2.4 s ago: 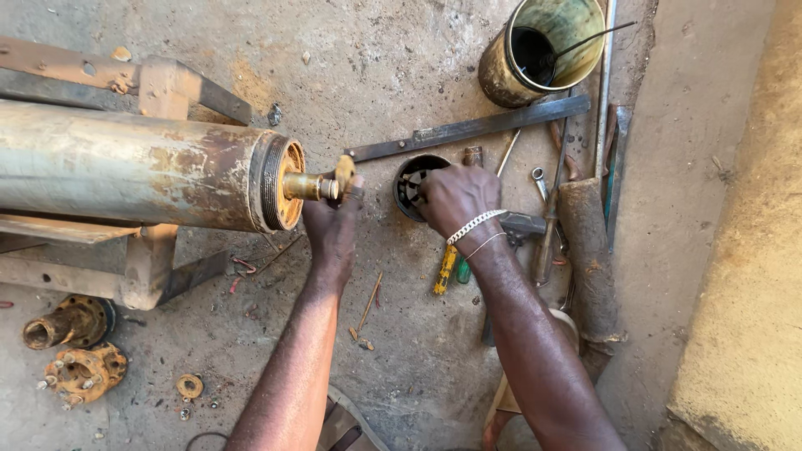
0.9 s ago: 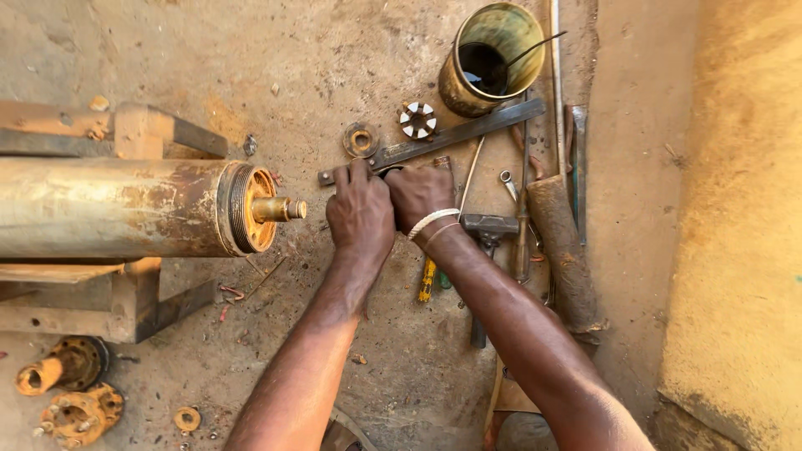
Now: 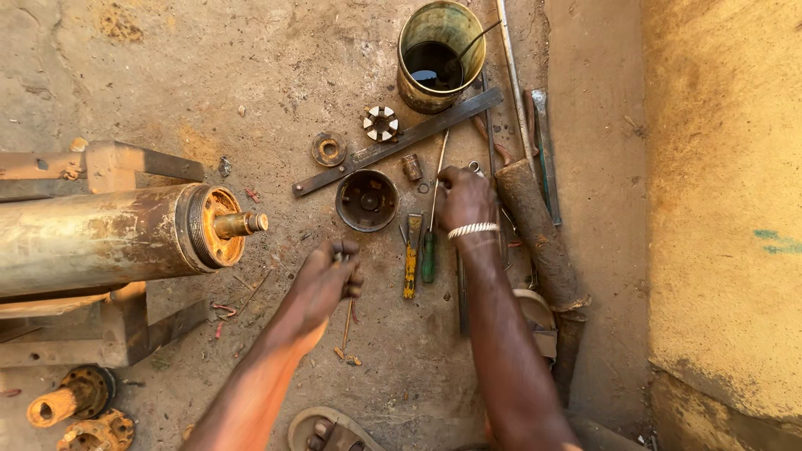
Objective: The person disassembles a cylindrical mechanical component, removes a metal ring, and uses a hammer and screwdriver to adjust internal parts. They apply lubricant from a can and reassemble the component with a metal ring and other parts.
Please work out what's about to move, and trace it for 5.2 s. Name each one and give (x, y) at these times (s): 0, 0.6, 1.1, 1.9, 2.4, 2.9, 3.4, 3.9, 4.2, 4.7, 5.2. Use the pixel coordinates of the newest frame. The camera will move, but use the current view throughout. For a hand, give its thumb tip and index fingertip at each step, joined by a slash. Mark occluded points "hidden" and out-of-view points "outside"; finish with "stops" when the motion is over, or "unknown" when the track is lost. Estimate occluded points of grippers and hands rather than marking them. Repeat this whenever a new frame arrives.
thick rusty pipe section: (541, 236) (516, 208) (601, 190) (584, 206) stops
long steel rod: (516, 85) (516, 85) (516, 85) (516, 85) (542, 156) (520, 126) stops
flat green steel chisel: (545, 153) (545, 153) (545, 153) (545, 153) (556, 191) (544, 166) stops
L-shaped hex key: hidden hidden hidden hidden hidden hidden (356, 230) (327, 253) (339, 250) (352, 256) (481, 137)
small socket bolt: (341, 256) (323, 313) (366, 316) (378, 325) (367, 334) (351, 330) (247, 257) (268, 242) (283, 242) (331, 244) (477, 123)
small socket bolts: hidden (307, 319) (340, 319) (345, 327) (331, 337) (322, 332) (288, 302) (253, 271) (231, 252) (276, 235) hidden
left hand: (353, 262)/(358, 257) (333, 321)/(340, 315) (368, 333)/(376, 320) (376, 349)/(383, 330) (369, 356)/(381, 340) (361, 343)/(366, 329) (230, 265)/(247, 266) (234, 238)/(249, 234) (271, 234)/(257, 227) (320, 236)/(315, 221) (413, 86)/(387, 61)
right hand: (443, 189)/(441, 178) (518, 165)/(530, 146) (583, 172)/(628, 138) (546, 257)/(521, 240) (561, 273)/(568, 261) (534, 238)/(536, 232) (382, 241)/(399, 231) (330, 262)/(345, 262) (338, 259)/(352, 257) (350, 258)/(319, 237) (482, 144)/(481, 132)

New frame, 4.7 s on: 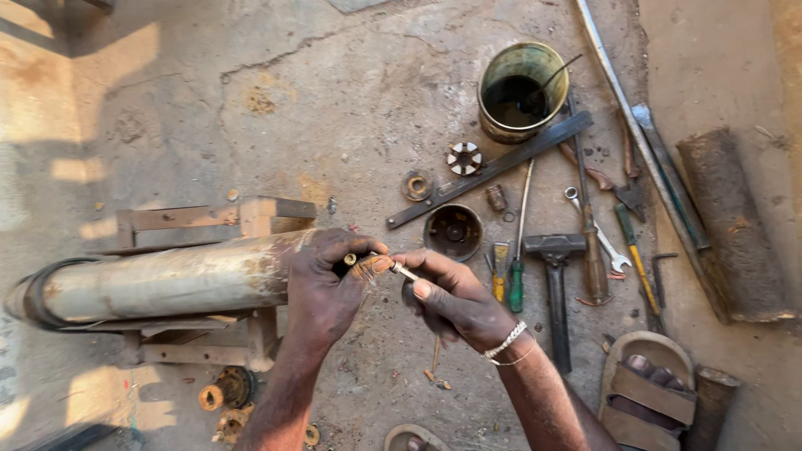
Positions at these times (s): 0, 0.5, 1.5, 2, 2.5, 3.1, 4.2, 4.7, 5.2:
open oil can: (520, 93) (525, 83) (383, 123) (370, 127) stops
thin oil applicator stick: (556, 74) (556, 74) (383, 125) (334, 122) (349, 123) (369, 149) stops
L-shaped hex key: (420, 279) (570, 152) (424, 148) (402, 131) (406, 134) (405, 139) hidden hidden (364, 280)
small socket bolt: (400, 268) (564, 137) (405, 137) (388, 125) (392, 129) (386, 133) hidden hidden (327, 279)
left hand: (389, 261)/(384, 247) (498, 103)/(472, 82) (356, 143)/(349, 148) (295, 128)/(297, 124) (314, 136)/(317, 130) (361, 127)/(340, 139) (335, 287)/(348, 303) (337, 283)/(353, 269) (330, 282)/(340, 288)
right hand: (415, 283)/(392, 260) (569, 160)/(570, 146) (416, 145)/(421, 135) (396, 133)/(403, 121) (397, 138)/(404, 127) (402, 139)/(410, 132) (345, 294)/(340, 277) (357, 282)/(335, 267) (366, 289)/(366, 275)

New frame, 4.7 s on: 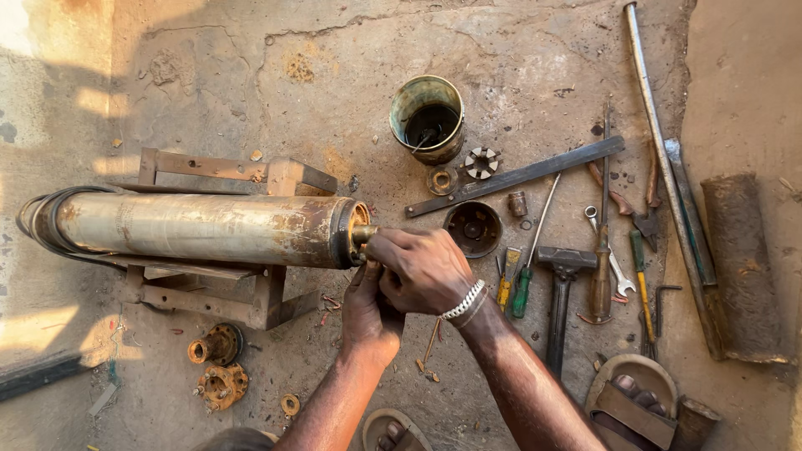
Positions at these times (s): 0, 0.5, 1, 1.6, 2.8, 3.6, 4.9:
left hand: (369, 261)/(385, 249) (360, 258)/(369, 266) (379, 256)/(388, 254) (373, 254)/(389, 257) (370, 248)/(390, 243) (365, 250)/(382, 252) (383, 252)/(402, 253)
right hand: (392, 262)/(375, 244) (402, 270)/(404, 256) (415, 282)/(427, 253) (413, 262)/(423, 251) (407, 255)/(420, 282) (413, 256)/(432, 245) (419, 235)/(422, 249)

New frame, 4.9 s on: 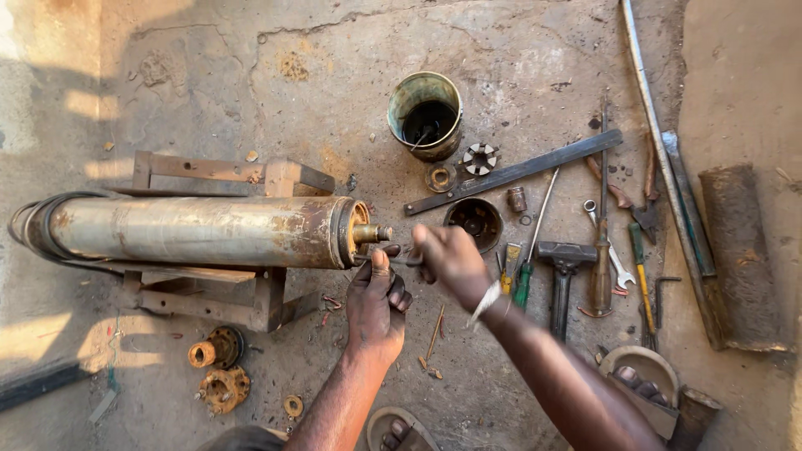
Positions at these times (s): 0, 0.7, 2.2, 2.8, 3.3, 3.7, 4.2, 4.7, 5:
thin oil applicator stick: (420, 138) (420, 138) (420, 138) (420, 138) (420, 138) (404, 127) (386, 114) (403, 123) (418, 130)
L-shaped hex key: (400, 261) (399, 258) (451, 281) (434, 278) (474, 215) (475, 129) (450, 110) (449, 118) (441, 139)
small socket bolt: hidden hidden (423, 286) (423, 271) (455, 207) (461, 121) (436, 106) (434, 114) (412, 137)
left hand: (378, 255)/(397, 255) (386, 257)/(404, 258) (419, 291)/(429, 280) (407, 280)/(420, 276) (413, 215)/(415, 202) (404, 131)/(400, 134) (342, 129)/(353, 122) (373, 134)/(365, 131) (374, 121)/(367, 101)
right hand: (413, 236)/(417, 251) (409, 243)/(426, 249) (470, 278)/(457, 269) (416, 291)/(422, 277) (464, 220)/(469, 206) (472, 131)/(481, 123) (445, 115)/(454, 111) (443, 124)/(452, 119) (418, 134)/(429, 118)

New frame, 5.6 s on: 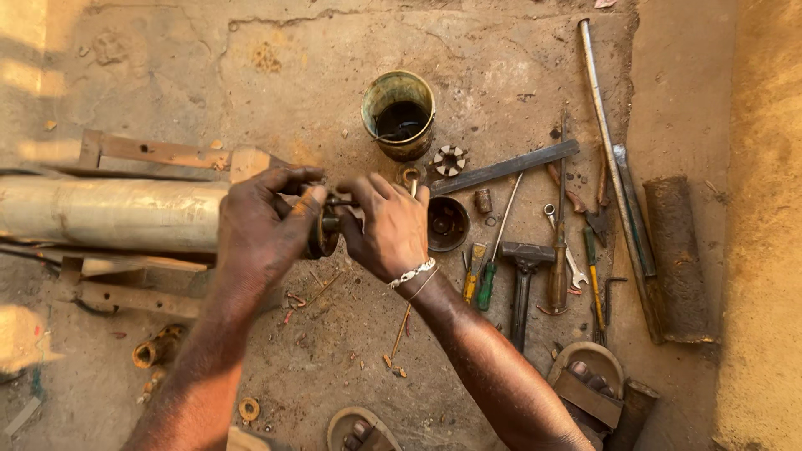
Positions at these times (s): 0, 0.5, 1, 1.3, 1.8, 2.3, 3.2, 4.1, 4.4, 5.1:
L-shaped hex key: (346, 202) (356, 209) (361, 216) (381, 215) (375, 217) (374, 212) (368, 212) (372, 215) stops
small socket bolt: (328, 200) (333, 206) (334, 217) (339, 214) (340, 216) (335, 213) (339, 211) (339, 214) hidden hidden
left hand: (320, 198)/(317, 182) (357, 242)/(373, 243) (367, 212)/(385, 217) (372, 213)/(381, 222) (370, 209)/(387, 212) (369, 214)/(384, 223) (371, 218)/(382, 223) (354, 235)/(386, 240) (400, 250)/(406, 245) (426, 264)/(427, 246)
right hand: (345, 212)/(348, 191) (346, 220)/(366, 147) (373, 231)/(378, 168) (419, 215)/(409, 190) (405, 210)/(408, 235) (388, 229)/(405, 197) (401, 208)/(415, 237) (404, 216)/(408, 211) (400, 186)/(396, 216) (386, 229)/(390, 207)

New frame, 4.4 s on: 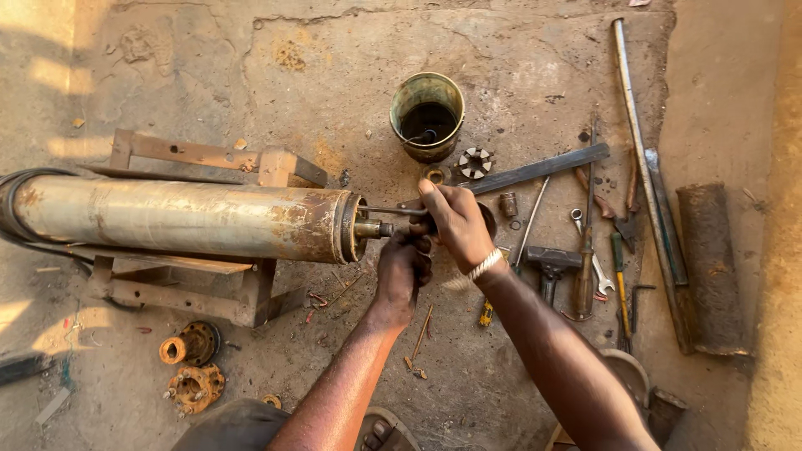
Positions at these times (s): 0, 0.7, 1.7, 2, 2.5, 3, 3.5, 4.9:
thin oil applicator stick: (420, 135) (420, 135) (420, 135) (420, 135) (420, 135) (420, 135) (420, 135) (400, 112)
L-shaped hex key: (396, 210) (400, 210) (428, 185) (480, 219) (458, 230) (463, 234) (443, 232) (441, 126)
small socket bolts: hidden hidden (409, 245) (430, 221) (422, 217) (424, 225) (424, 234) (428, 118)
left hand: (421, 249)/(427, 244) (446, 263)/(447, 245) (453, 260)/(440, 237) (419, 220)/(404, 194) (413, 214)/(384, 178) (427, 221)/(394, 178) (450, 226)/(412, 182) (353, 117)/(359, 116)
right hand: (423, 184)/(418, 215) (410, 228)/(415, 206) (456, 190)/(457, 192) (498, 239)/(505, 230) (468, 246)/(482, 237) (474, 247)/(485, 233) (442, 237)/(448, 215) (432, 126)/(440, 119)

